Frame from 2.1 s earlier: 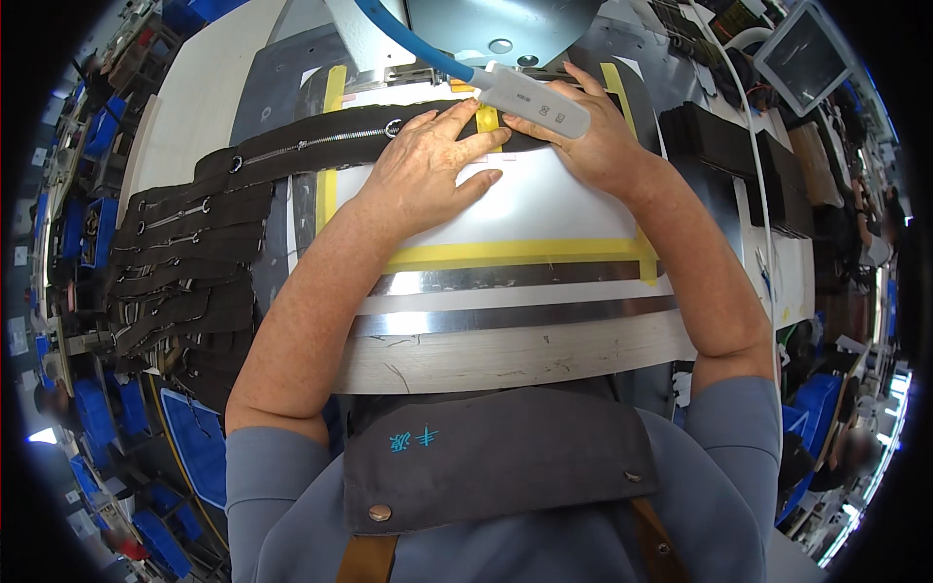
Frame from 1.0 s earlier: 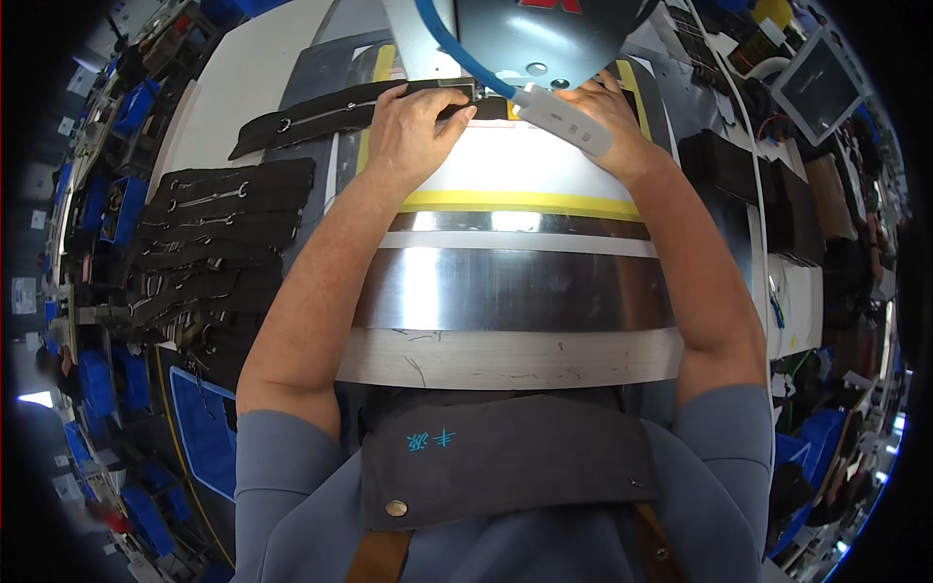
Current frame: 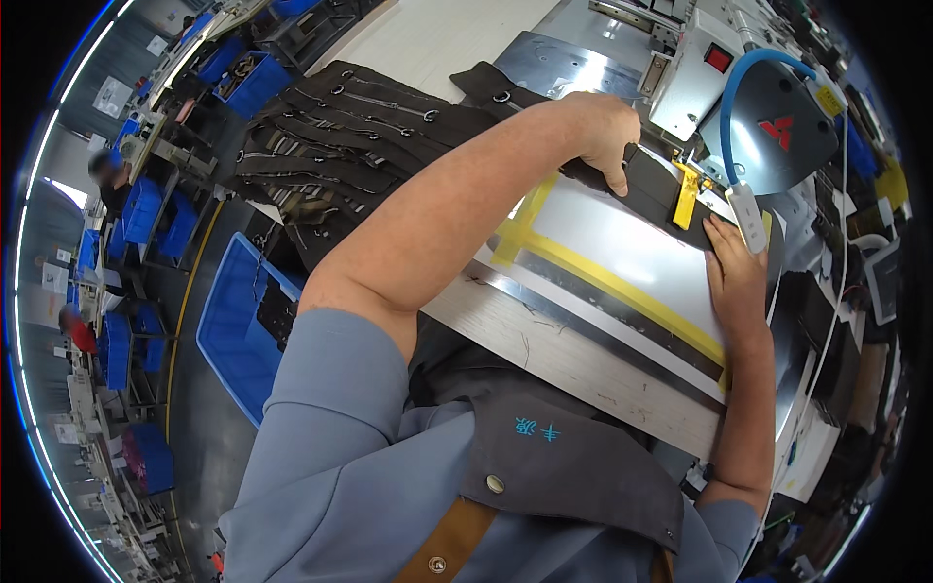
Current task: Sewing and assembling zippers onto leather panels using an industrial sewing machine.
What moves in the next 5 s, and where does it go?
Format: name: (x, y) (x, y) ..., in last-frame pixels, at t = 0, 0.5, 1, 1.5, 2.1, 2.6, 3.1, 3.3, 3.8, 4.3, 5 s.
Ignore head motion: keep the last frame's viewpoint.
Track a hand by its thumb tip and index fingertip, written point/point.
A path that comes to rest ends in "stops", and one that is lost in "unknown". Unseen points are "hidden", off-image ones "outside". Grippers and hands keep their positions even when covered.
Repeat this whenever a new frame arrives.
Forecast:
dark zipper panel with lining: (620, 172) (540, 122) (571, 207) (562, 158) (565, 140) (570, 141) (576, 142) (584, 148) stops
left hand: (614, 196)/(614, 157) outside (607, 169)/(601, 126) (654, 196)/(638, 188) (648, 174)/(625, 157) (644, 174)/(628, 158) (647, 176)/(642, 154) (649, 210)/(657, 194) (649, 204)/(654, 194) (644, 201)/(655, 190) (645, 217)/(653, 196)
right hand: (713, 255)/(708, 223) (652, 314)/(643, 210) (638, 276)/(641, 243) (688, 250)/(696, 243) (684, 223)/(689, 216) (683, 222)/(693, 220) (684, 226)/(690, 216) (684, 230)/(687, 218) (687, 230)/(690, 224) (697, 243)/(693, 226) (695, 253)/(688, 238)

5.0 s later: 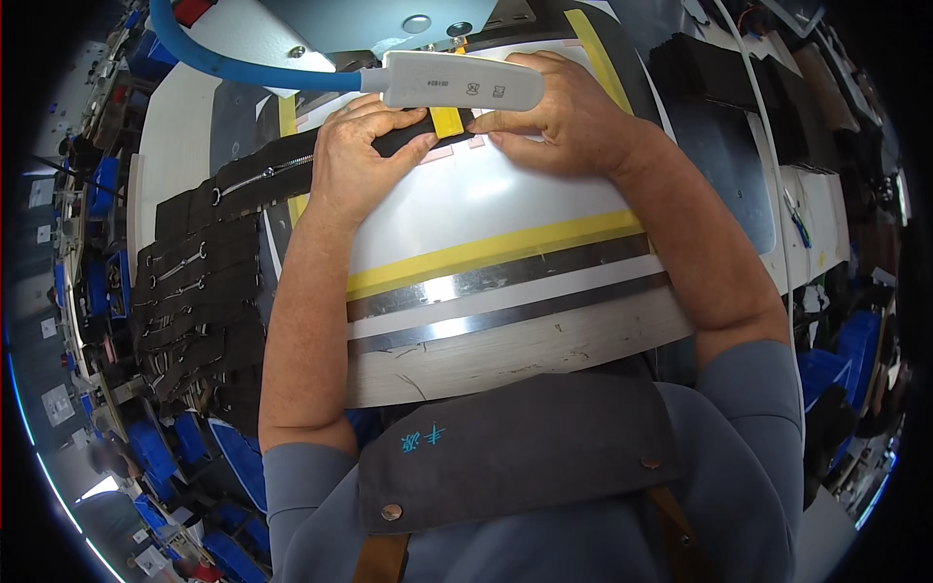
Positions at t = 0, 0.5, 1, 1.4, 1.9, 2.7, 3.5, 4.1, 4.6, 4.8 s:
dark zipper panel with lining: (297, 163) (298, 161) (292, 168) (295, 164) (221, 144) (405, 204) (398, 161) (418, 138) (455, 189) (460, 189)
left hand: (428, 145)/(419, 118) (415, 136)/(420, 118) (421, 135)/(417, 117) (284, 200)/(244, 156) (101, 151)/(135, 144) (219, 274)/(249, 230) (501, 209)/(517, 184) (478, 221)/(431, 213) (460, 120)/(426, 118) (455, 102)/(426, 81)
right hand: (506, 134)/(486, 125) (506, 127)/(489, 118) (504, 123)/(487, 114) (502, 121)/(486, 113) (475, 277)/(470, 266) (559, 116)/(538, 94) (508, 132)/(495, 59) (500, 109)/(471, 98) (499, 119)/(465, 109) (494, 111)/(466, 102)

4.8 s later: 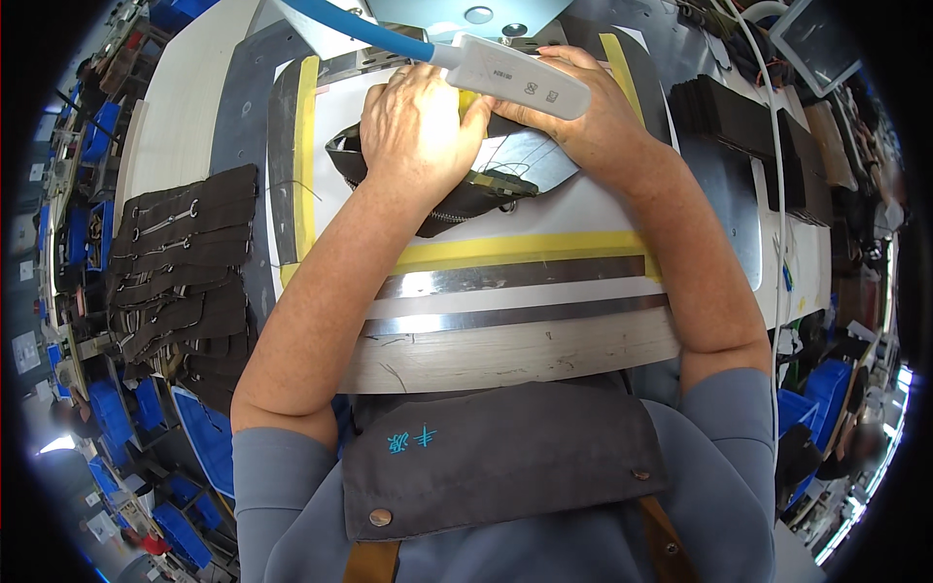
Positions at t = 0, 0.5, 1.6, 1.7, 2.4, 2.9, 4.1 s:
dark zipper panel with lining: (469, 187) (456, 177) (474, 179) (474, 178) (475, 181) (483, 178) (497, 137)
left hand: (480, 100)/(454, 75) (466, 78)/(456, 63) (444, 127)/(471, 94) (446, 127)/(475, 95) (453, 141)/(479, 123) (465, 143)/(488, 122) (479, 123)/(466, 126)
right hand: (517, 116)/(492, 102) (513, 120)/(492, 109) (514, 119)/(490, 111) (514, 119)/(490, 111) (523, 111)/(503, 109) (537, 106)/(518, 105) (535, 73)/(508, 71)

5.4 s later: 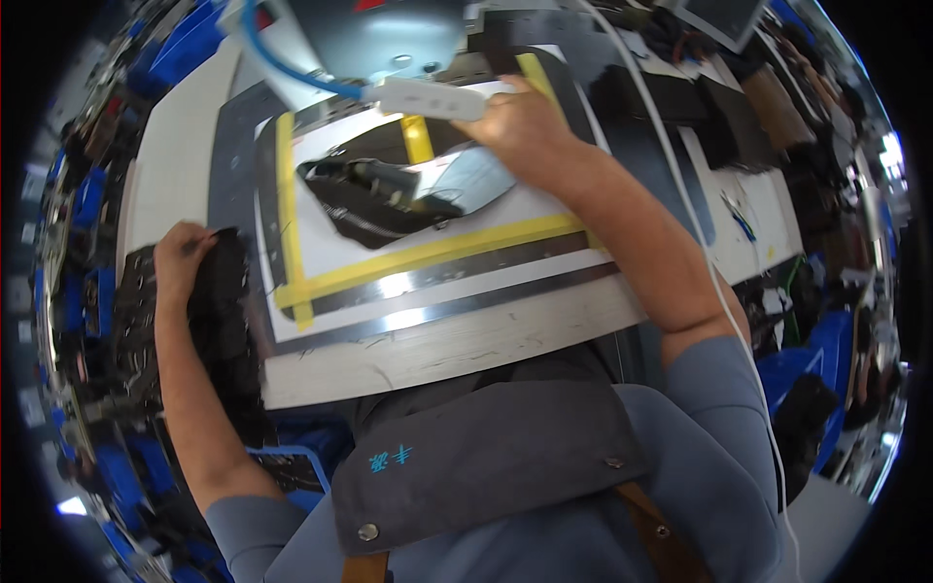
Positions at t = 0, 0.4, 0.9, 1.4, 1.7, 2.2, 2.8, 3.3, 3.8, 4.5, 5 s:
dark zipper panel with lining: (401, 187) (422, 196) (846, 378) hidden hidden hidden hidden hidden hidden hidden hidden
dark zipper panel with lining: (201, 262) (211, 287) (211, 264) (214, 277) (273, 230) (278, 196) (289, 170) (300, 166) stops
left hand: (208, 242)/(202, 234) (196, 238)/(188, 231) (200, 226)/(198, 220) (188, 192)/(193, 203) (382, 182)/(372, 183) (384, 147)/(373, 146) (376, 133)/(364, 124) (396, 157)/(385, 135) (397, 164)/(395, 141) (388, 164)/(395, 151) (394, 158)/(398, 142)
right hand: (481, 131)/(469, 129) (533, 171)/(531, 172) (857, 417)/(868, 409) (770, 318)/(777, 306) (521, 228)/(511, 185) (445, 168)/(442, 150) (435, 145)/(439, 124) (435, 144)/(437, 129) (438, 139)/(441, 129) (450, 141)/(447, 134) (454, 142)/(444, 131)

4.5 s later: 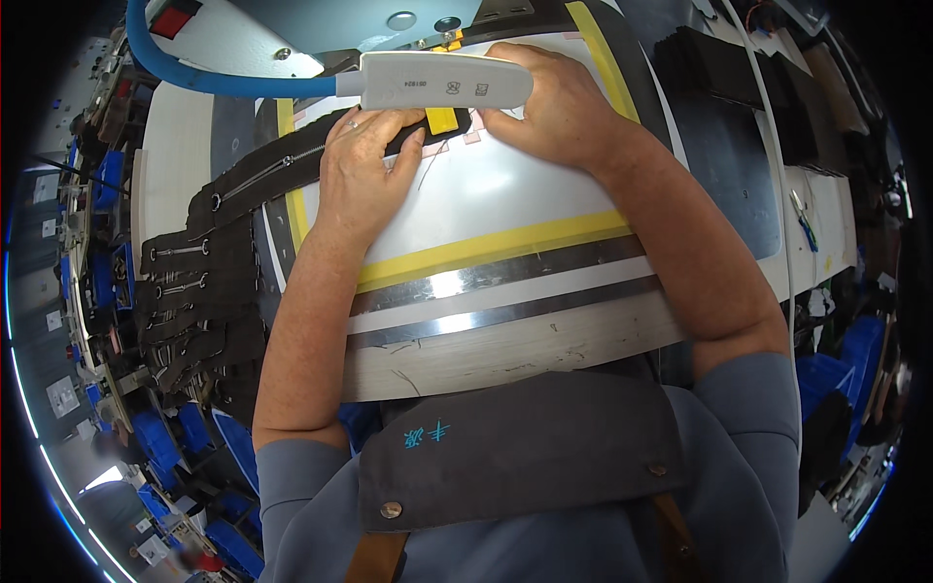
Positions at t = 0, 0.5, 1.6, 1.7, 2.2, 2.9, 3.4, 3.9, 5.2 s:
dark zipper panel with lining: (303, 154) (303, 159) (274, 171) (274, 168) (291, 168) (301, 159) stops
black rectangular leather panel: hidden hidden (719, 70) (717, 69) (700, 64) (562, 61) (566, 71) (564, 73) (528, 77)
left hand: (411, 136)/(419, 120) (418, 130)/(422, 110) (374, 119)/(378, 103) (376, 125)/(379, 108) (430, 132)/(425, 117) (436, 126)/(428, 94) (450, 142)/(444, 97) (449, 157)/(465, 116) (455, 154)/(469, 116)
right hand: (487, 108)/(483, 99) (491, 110)/(478, 95) (710, 83)/(719, 67) (711, 81)/(718, 70) (692, 98)/(696, 99) (516, 116)/(486, 102) (507, 114)/(480, 105) (500, 112)/(473, 102) (506, 100)/(482, 106)

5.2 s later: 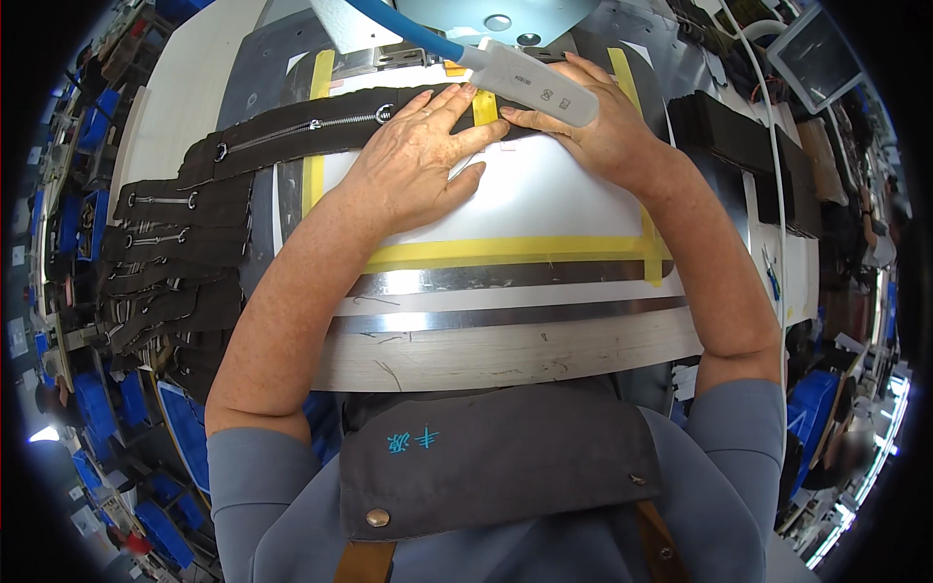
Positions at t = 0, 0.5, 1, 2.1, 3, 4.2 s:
dark zipper panel with lining: (329, 124) (329, 122) (326, 101) (367, 85) (125, 264) (368, 142)
black rectangular leather panel: (561, 105) (563, 102) (573, 80) (553, 78) hidden hidden
left hand: (477, 160)/(497, 128) (478, 159)/(499, 125) (469, 142)/(492, 112) (384, 92)/(356, 58) unknown
right hand: (537, 120)/(512, 121) (540, 116)/(513, 115) (546, 84)/(505, 73) (556, 112)/(541, 84) (415, 395)/(337, 236) (505, 154)/(504, 135)

